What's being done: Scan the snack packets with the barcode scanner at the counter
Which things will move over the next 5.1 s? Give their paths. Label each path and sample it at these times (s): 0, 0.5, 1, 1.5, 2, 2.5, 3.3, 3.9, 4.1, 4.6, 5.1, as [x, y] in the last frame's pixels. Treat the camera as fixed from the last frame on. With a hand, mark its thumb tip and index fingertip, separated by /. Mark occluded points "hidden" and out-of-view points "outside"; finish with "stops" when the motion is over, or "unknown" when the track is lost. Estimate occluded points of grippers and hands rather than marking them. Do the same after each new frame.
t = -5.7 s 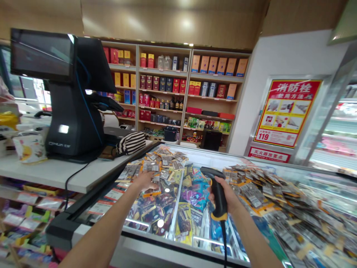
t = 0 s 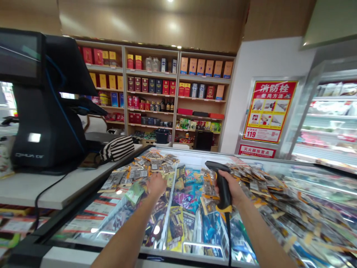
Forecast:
black and yellow barcode scanner: [223, 187] [206, 192] [207, 195] [209, 193] [231, 182] [250, 184] [214, 185] [201, 199] [203, 199] [239, 184] [223, 187]
orange-edged snack packet: hidden [163, 184] [168, 177] [172, 174] [183, 176] hidden hidden hidden hidden hidden hidden
orange-edged snack packet: hidden hidden hidden hidden hidden hidden [142, 183] [160, 163] [163, 164] [186, 171] [203, 182]
left hand: [167, 179]/[164, 174] [165, 187]/[160, 181] [166, 181]/[166, 176] [170, 178]/[170, 173] [179, 173]/[179, 173] unknown
right hand: [219, 172]/[217, 179] [201, 175]/[200, 183] [203, 175]/[199, 185] [205, 174]/[199, 182] [228, 168]/[224, 174] [247, 172]/[246, 177] [211, 171]/[209, 178] [197, 180]/[192, 188] [199, 179]/[194, 187] [235, 170]/[232, 176] unknown

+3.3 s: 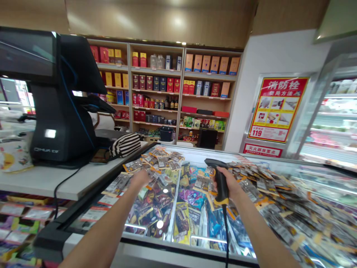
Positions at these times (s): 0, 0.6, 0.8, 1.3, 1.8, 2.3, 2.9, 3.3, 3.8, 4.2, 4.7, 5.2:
black and yellow barcode scanner: [221, 182] [209, 196] [211, 196] [247, 182] [230, 184] [213, 186] [207, 189] [205, 193] [210, 191] [234, 182] [235, 184] [204, 188]
orange-edged snack packet: [150, 179] [167, 160] [169, 161] [192, 168] [209, 180] hidden hidden hidden hidden hidden hidden hidden
orange-edged snack packet: hidden hidden hidden hidden hidden [123, 184] [136, 186] [160, 171] [172, 171] [189, 175] [200, 181] hidden
left hand: [151, 178]/[150, 176] [165, 161]/[165, 161] [167, 161]/[166, 161] [191, 168]/[191, 168] [203, 177]/[200, 174] [140, 177]/[137, 173] [138, 179]/[138, 177] [160, 168]/[160, 164] [170, 166]/[169, 166] [183, 169]/[183, 169] [194, 178]/[192, 171] [136, 180]/[129, 178]
right hand: [217, 168]/[216, 175] [205, 177]/[200, 184] [207, 176]/[202, 183] [243, 169]/[240, 174] unknown

